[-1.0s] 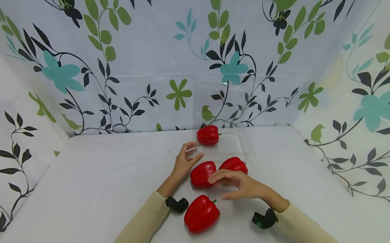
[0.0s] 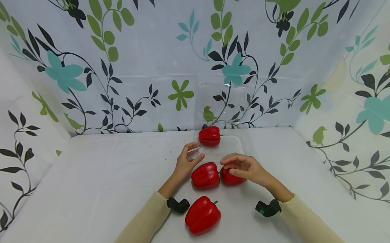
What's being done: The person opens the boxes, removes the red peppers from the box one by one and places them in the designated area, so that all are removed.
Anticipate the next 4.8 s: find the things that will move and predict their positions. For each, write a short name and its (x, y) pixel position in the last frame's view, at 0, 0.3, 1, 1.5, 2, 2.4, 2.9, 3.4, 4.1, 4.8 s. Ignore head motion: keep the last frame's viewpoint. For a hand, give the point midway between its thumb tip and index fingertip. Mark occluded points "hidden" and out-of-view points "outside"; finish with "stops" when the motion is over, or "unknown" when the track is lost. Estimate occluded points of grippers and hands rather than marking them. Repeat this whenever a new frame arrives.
right hand: (223, 167) (224, 162) (226, 152) (225, 147) (225, 144) (223, 140) (221, 137) (220, 134) (217, 133) (214, 134)

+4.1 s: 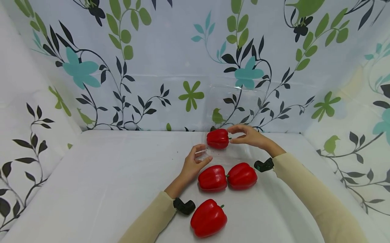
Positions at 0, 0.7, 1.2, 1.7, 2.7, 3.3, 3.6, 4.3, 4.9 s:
red bell pepper: (218, 139) (217, 139) (220, 139) (220, 139) (224, 143) (227, 144) (228, 144) (230, 143) (231, 144)
right hand: (226, 136) (223, 137) (223, 137) (224, 137) (228, 140) (232, 142) (233, 141) (236, 140) (239, 140)

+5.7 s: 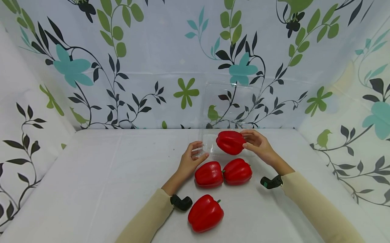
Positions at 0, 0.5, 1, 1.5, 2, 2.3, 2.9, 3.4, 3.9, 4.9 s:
red bell pepper: (230, 142) (234, 147) (237, 150) (237, 155) (241, 159) (244, 161) (247, 170) (249, 177) (247, 190) (242, 200)
right hand: (238, 138) (242, 142) (245, 146) (246, 150) (250, 155) (254, 157) (256, 165) (257, 172) (255, 182) (249, 193)

